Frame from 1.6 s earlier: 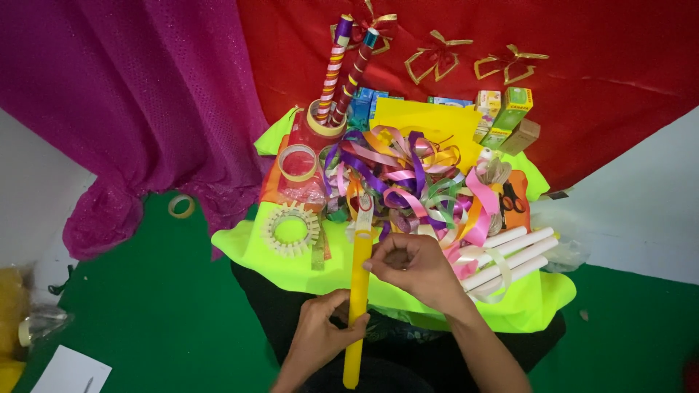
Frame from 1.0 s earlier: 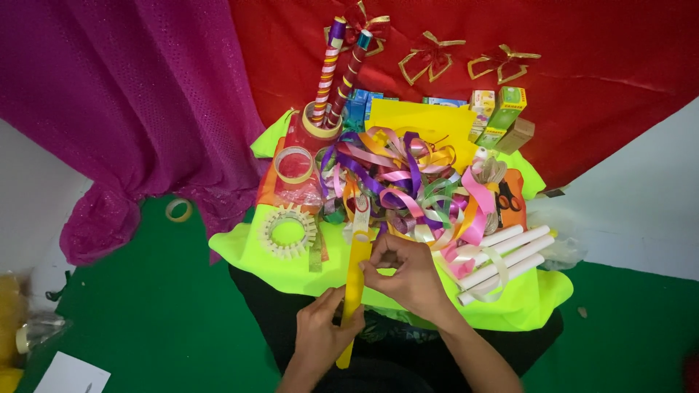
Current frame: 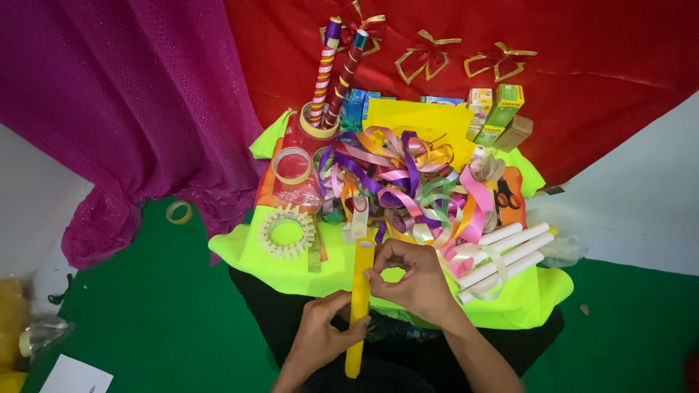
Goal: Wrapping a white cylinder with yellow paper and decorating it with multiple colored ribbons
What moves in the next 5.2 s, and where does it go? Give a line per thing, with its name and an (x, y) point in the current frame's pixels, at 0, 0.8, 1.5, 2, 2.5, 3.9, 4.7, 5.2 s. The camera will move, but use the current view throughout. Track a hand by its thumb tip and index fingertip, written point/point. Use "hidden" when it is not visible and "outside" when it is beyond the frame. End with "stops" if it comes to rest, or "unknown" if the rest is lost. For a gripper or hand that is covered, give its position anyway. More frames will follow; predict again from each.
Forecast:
yellow paper-wrapped tube: (359, 309) (359, 316) (364, 320) (367, 317) (373, 319) (376, 319) (381, 314) (381, 321)
left hand: (371, 319)/(366, 310) (371, 324)/(374, 319) (373, 337)/(378, 330) (372, 336)/(380, 328) (380, 339)/(388, 329) (384, 330)/(390, 325) (389, 324)/(393, 321) (388, 342)/(393, 335)
right hand: (364, 274)/(375, 274) (363, 279)/(371, 276) (368, 280)/(363, 261) (380, 271)/(370, 256) (377, 281)/(369, 265) (389, 275)/(374, 263) (374, 285)/(372, 256) (384, 284)/(370, 274)

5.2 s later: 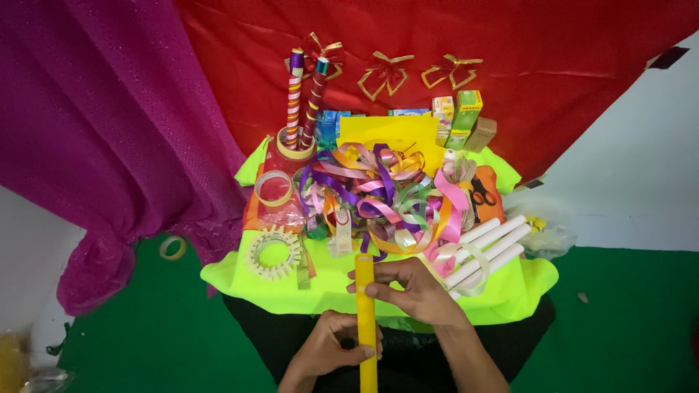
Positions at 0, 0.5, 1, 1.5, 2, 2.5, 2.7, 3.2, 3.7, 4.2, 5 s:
yellow paper-wrapped tube: (366, 325) (364, 324) (354, 298) (353, 261) (357, 247) (360, 246) (364, 246) (359, 245) (344, 244) (337, 246) (343, 245)
left hand: (376, 346)/(381, 339) (372, 346)/(380, 338) (367, 305)/(368, 294) (371, 272)/(368, 258) (386, 292)/(386, 272) (383, 287)/(385, 265) (388, 288)/(385, 266) (387, 284)/(381, 271) (379, 276)/(371, 267) (375, 285)/(365, 263) (380, 294)/(383, 278)
right hand: (364, 288)/(351, 281) (369, 286)/(351, 270) (398, 298)/(381, 285) (375, 324)/(376, 308) (381, 311)/(382, 295) (389, 307)/(384, 293) (383, 310)/(385, 295) (389, 309)/(385, 289) (379, 310)/(384, 303) (381, 307)/(384, 315) (383, 305)/(392, 302)

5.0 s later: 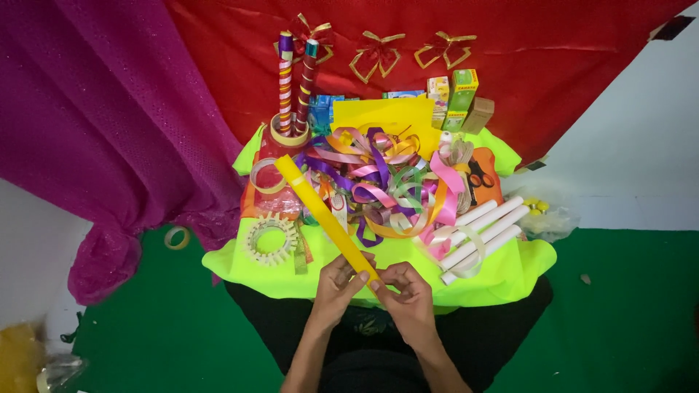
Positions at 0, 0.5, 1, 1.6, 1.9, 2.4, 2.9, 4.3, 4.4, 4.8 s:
yellow paper-wrapped tube: (331, 226) (335, 231) (295, 239) (173, 269) (185, 266) (210, 258) (215, 255) (297, 232) stops
left hand: (368, 273)/(372, 258) (377, 273)/(375, 260) (346, 273)/(348, 265) (248, 276)/(243, 265) (251, 272)/(245, 262) (269, 272)/(262, 261) (272, 271)/(266, 261) (339, 277)/(338, 271) stops
right hand: (372, 284)/(380, 281) (376, 284)/(385, 284) (349, 287)/(355, 283) (289, 253)/(288, 255) (284, 255)/(287, 253) (282, 252)/(284, 255) (283, 251)/(283, 255) (342, 291)/(347, 289) (344, 291)/(348, 290) (347, 286)/(353, 286)

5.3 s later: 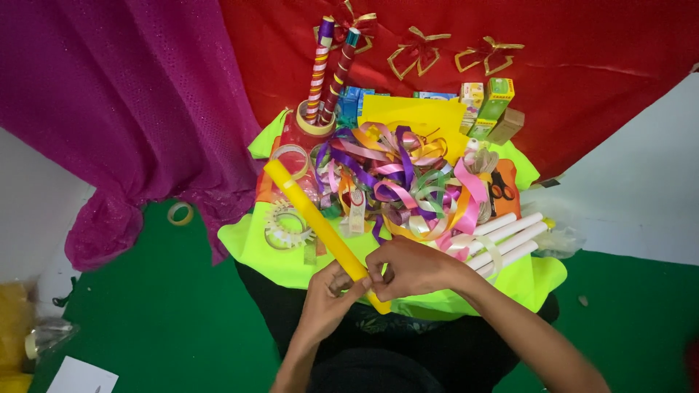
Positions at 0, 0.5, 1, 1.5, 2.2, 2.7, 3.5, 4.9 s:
yellow paper-wrapped tube: (327, 235) (326, 239) (294, 252) (290, 267) (295, 273) (300, 276) (306, 277) (311, 273)
left hand: (369, 278)/(372, 268) (379, 293)/(373, 273) (372, 291)/(364, 271) (370, 280)/(362, 266) (374, 283)/(367, 270) (379, 284)/(372, 271) (386, 287)/(377, 273) (386, 286)/(381, 274)
right hand: (375, 293)/(381, 290) (375, 300)/(389, 292) (375, 293)/(379, 286) (371, 269)/(378, 266) (381, 274)/(379, 267) (384, 268)/(388, 263) (390, 271)/(392, 259) (393, 273)/(403, 268)

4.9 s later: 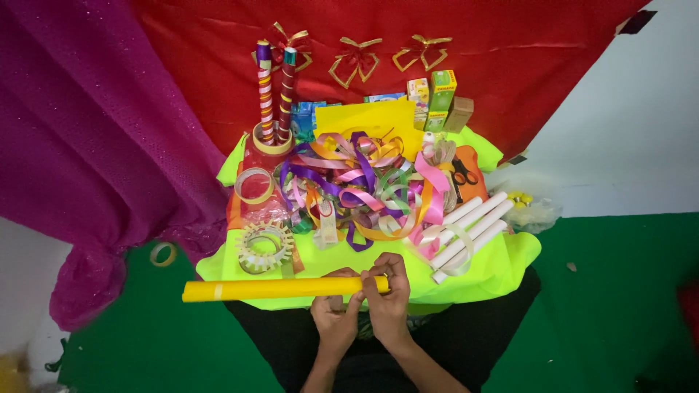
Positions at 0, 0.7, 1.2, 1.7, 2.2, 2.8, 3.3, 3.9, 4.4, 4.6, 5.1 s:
yellow paper-wrapped tube: (285, 288) (303, 272) (329, 250) (335, 247) (349, 256) (364, 281) (386, 284) (385, 269) (312, 278) (285, 275) (296, 278)
left hand: (362, 287)/(356, 277) (374, 288)/(365, 270) (382, 290)/(377, 275) (376, 282)/(374, 271) (354, 264)/(353, 247) (365, 279)/(376, 284) (367, 301)/(376, 289) (358, 317)/(352, 330) (315, 282)/(329, 274) (283, 272)/(291, 265) (291, 271)/(300, 260)
right hand: (366, 274)/(375, 267) (375, 270)/(387, 264) (384, 300)/(386, 285) (390, 297)/(388, 285) (375, 305)/(372, 290) (381, 282)/(374, 270) (386, 287)/(378, 279) (399, 271)/(388, 283) (346, 300)/(331, 322) (362, 234)/(364, 245) (350, 171)/(347, 171)

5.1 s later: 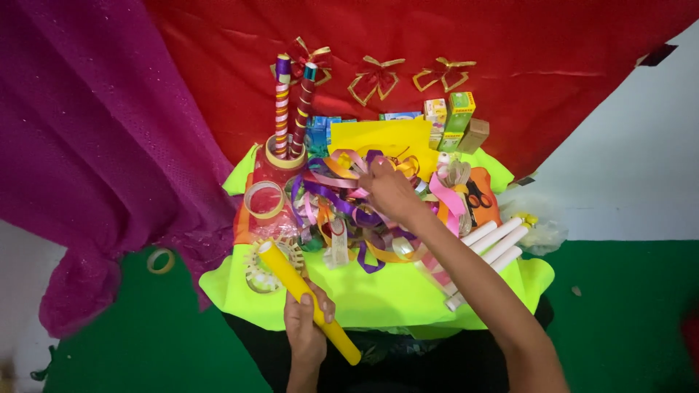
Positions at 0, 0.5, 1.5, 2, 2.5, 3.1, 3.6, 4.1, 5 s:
yellow paper-wrapped tube: (309, 302) (310, 302) (313, 221) (272, 192) (237, 189) (242, 192) (260, 211) (256, 218) (294, 259)
pink satin ribbon: (363, 167) (373, 96) (358, 205) (364, 186) (381, 189) (406, 181) (439, 179) (452, 184) (486, 387)
left hand: (305, 294)/(314, 282) (305, 291)/(315, 283) (344, 212)/(344, 200) (304, 186)/(298, 181) (262, 171)/(257, 171) (274, 178)/(267, 176) (292, 199)/(285, 203) (290, 208)/(288, 206) (312, 248)/(319, 231)
right hand: (367, 190)/(363, 190) (384, 103)/(386, 102) (365, 216)/(357, 202) (432, 202)/(428, 194) (488, 209)/(477, 208) (538, 190)/(536, 185) (636, 141)/(625, 141) (644, 148)/(641, 145) (677, 357)/(667, 370)

